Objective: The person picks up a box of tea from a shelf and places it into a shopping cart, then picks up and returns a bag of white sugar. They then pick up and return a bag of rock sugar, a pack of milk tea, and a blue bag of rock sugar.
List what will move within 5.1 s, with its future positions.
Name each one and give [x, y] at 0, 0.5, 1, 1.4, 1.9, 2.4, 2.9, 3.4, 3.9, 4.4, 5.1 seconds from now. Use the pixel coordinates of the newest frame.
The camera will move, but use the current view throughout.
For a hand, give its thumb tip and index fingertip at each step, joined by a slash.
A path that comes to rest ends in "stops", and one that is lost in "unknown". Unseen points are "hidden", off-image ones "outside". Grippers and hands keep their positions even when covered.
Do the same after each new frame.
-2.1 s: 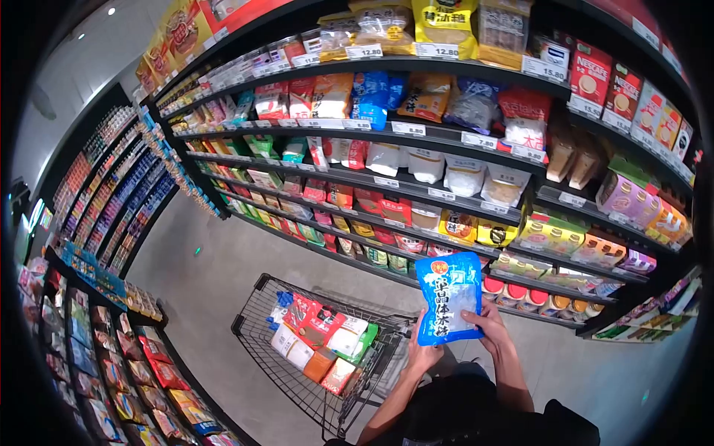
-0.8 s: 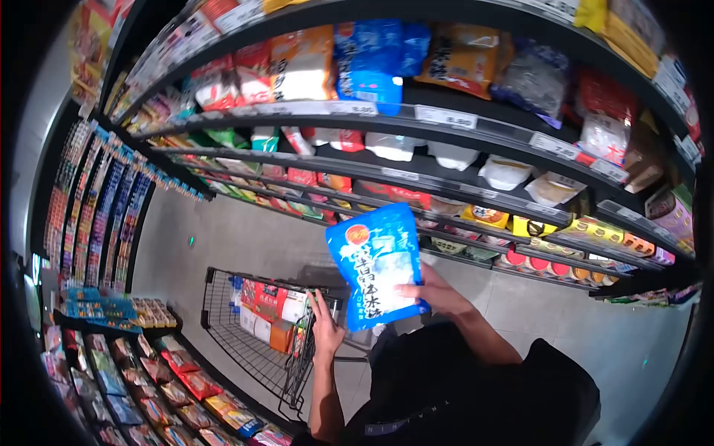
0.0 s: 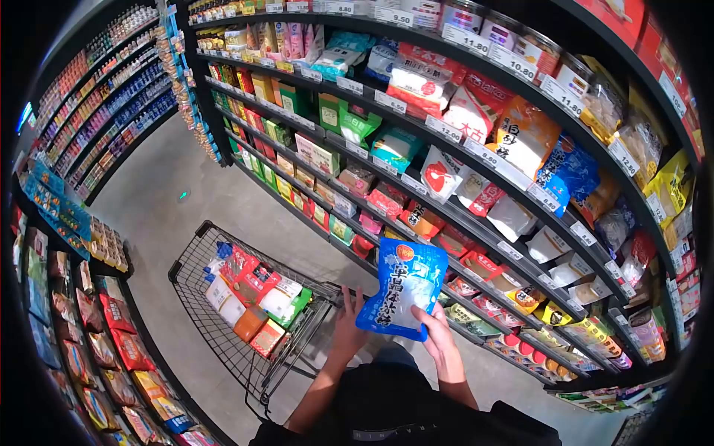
blue bag of rock sugar: [404, 289] [357, 228] [324, 197] [313, 215] [314, 235] [325, 239] [320, 240] [320, 240] [321, 235] [325, 233] [332, 237]
black wire shopping cart: [254, 312] [223, 257] [205, 223] [200, 216] [205, 219] [205, 219] [206, 222] [207, 226] [211, 228] [220, 229] [247, 241]
left hand: [371, 322]/[364, 293] [318, 278]/[308, 243] [284, 246]/[277, 213] [280, 239]/[275, 211] [292, 248]/[301, 244] [302, 254]/[310, 250] [293, 234]/[305, 248] [295, 236]/[305, 245] [289, 232]/[297, 236] [270, 248]/[271, 231] [284, 269]/[278, 239]
right hand: [412, 309]/[412, 293] [365, 247]/[366, 235] [326, 213]/[331, 204] [309, 229]/[320, 224] [305, 248]/[319, 243] [315, 256]/[330, 250] [322, 255]/[327, 251] [321, 255]/[327, 250] [321, 249]/[326, 244] [326, 247]/[332, 240] [336, 249]/[336, 244]

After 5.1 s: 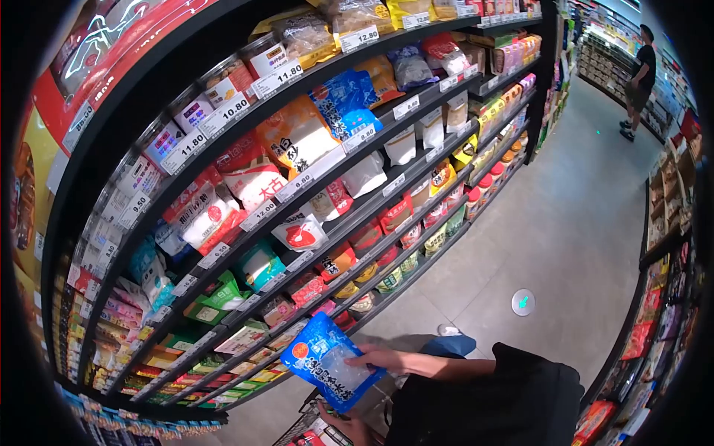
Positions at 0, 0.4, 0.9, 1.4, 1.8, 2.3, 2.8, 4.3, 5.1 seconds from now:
blue bag of rock sugar: [331, 361] [378, 313] [423, 273] [433, 280] [436, 291] [428, 294] [429, 292] [415, 306] [406, 308]
black wire shopping cart: [316, 433] [329, 416] [358, 405] [375, 422] [394, 435] stops
left hand: [353, 408]/[320, 406] [371, 380]/[339, 383] [405, 355]/[377, 360] [436, 342]/[413, 344] [448, 323]/[433, 322] [451, 313]/[434, 316] [458, 305]/[443, 307] [443, 315]/[430, 314] [430, 317]/[417, 321]
right hand: [346, 361]/[339, 358] [391, 307]/[384, 313] [443, 275]/[418, 276] [459, 282]/[431, 280] [467, 289]/[435, 290] [464, 285]/[430, 283] [460, 287]/[432, 282] [441, 303]/[420, 299] [430, 306]/[410, 301]

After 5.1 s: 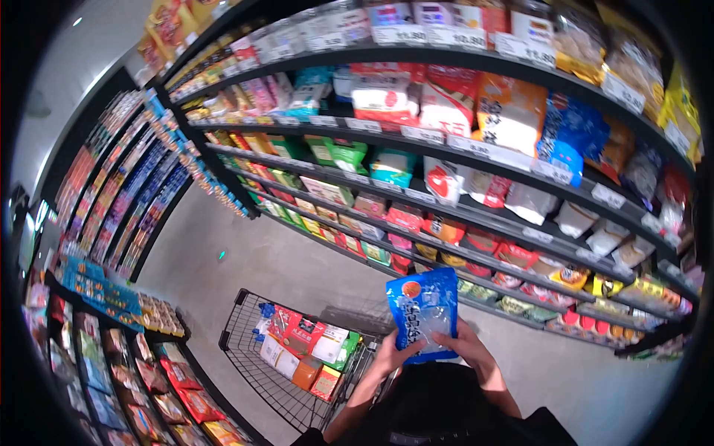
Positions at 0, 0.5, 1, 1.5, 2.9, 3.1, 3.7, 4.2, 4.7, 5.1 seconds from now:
blue bag of rock sugar: [424, 316] [412, 310] [419, 317] [425, 332] [489, 323] [518, 319] [556, 314] [546, 313] [548, 309] [536, 310]
left hand: [423, 342]/[417, 331] [412, 335]/[409, 325] [421, 343]/[412, 331] [427, 360]/[422, 349] [477, 349]/[473, 336] [501, 342]/[499, 331] [538, 349]/[541, 329] [530, 355]/[530, 329] [532, 349]/[528, 323] [524, 350]/[519, 322]
right hand: [432, 337]/[432, 315] [421, 329]/[420, 311] [427, 337]/[427, 318] [436, 352]/[433, 334] [501, 350]/[500, 322] [524, 351]/[526, 322] [556, 351]/[565, 325] [550, 350]/[558, 322] [547, 350]/[558, 321] [528, 349]/[535, 318]

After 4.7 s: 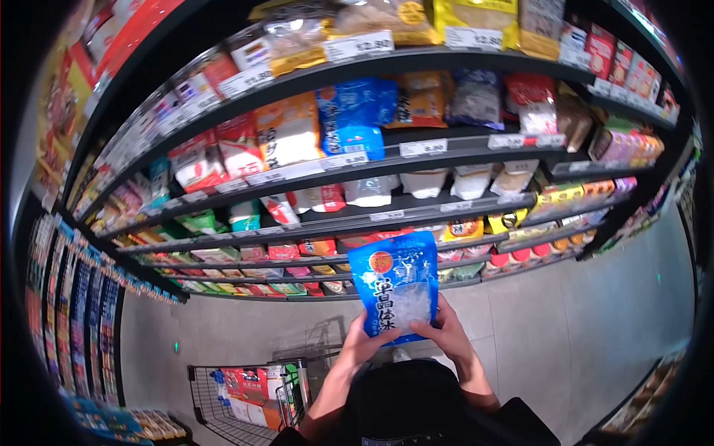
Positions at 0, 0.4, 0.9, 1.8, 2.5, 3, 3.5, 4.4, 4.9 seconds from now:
blue bag of rock sugar: [396, 287] [377, 294] [325, 334] [242, 378] [231, 378] [230, 375] [231, 375] [199, 363] [169, 339]
black wire shopping cart: [251, 401] [251, 401] [251, 401] [239, 414] [212, 397] [213, 392] [207, 391] [193, 382] [184, 372]
left hand: [399, 330]/[387, 306] [380, 335]/[370, 310] [342, 370]/[328, 346] [299, 420]/[287, 408] [266, 411]/[263, 402] [258, 399]/[257, 388] [245, 397]/[236, 378] [221, 378]/[215, 366] [209, 370]/[209, 364]
right hand: [411, 327]/[417, 292] [387, 332]/[387, 300] [344, 360]/[339, 330] [257, 398]/[251, 376] [242, 400]/[240, 376] [239, 399]/[238, 372] [242, 398]/[244, 372] [207, 380]/[207, 361] [175, 352]/[176, 338]

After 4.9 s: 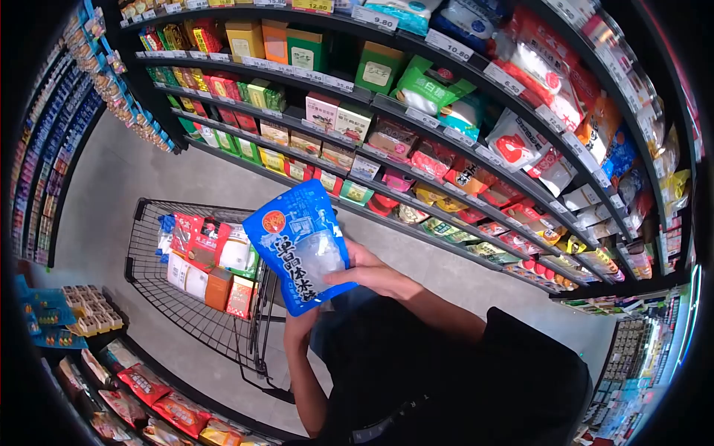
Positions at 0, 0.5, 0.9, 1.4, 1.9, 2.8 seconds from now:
blue bag of rock sugar: [301, 246] [268, 240] [247, 251] [244, 251] [199, 215] [202, 234]
black wire shopping cart: [205, 277] [188, 266] [187, 263] [188, 267] [188, 267] [182, 266]
left hand: [320, 299]/[316, 288] [276, 303]/[261, 277] [241, 301]/[239, 278] [242, 297]/[231, 282] [180, 289]/[178, 280] [231, 294]/[225, 288]
right hand: [326, 280]/[315, 247] [283, 273]/[280, 243] [258, 285]/[260, 255] [257, 265]/[255, 255] [209, 223]/[212, 219] [206, 238]/[212, 233]

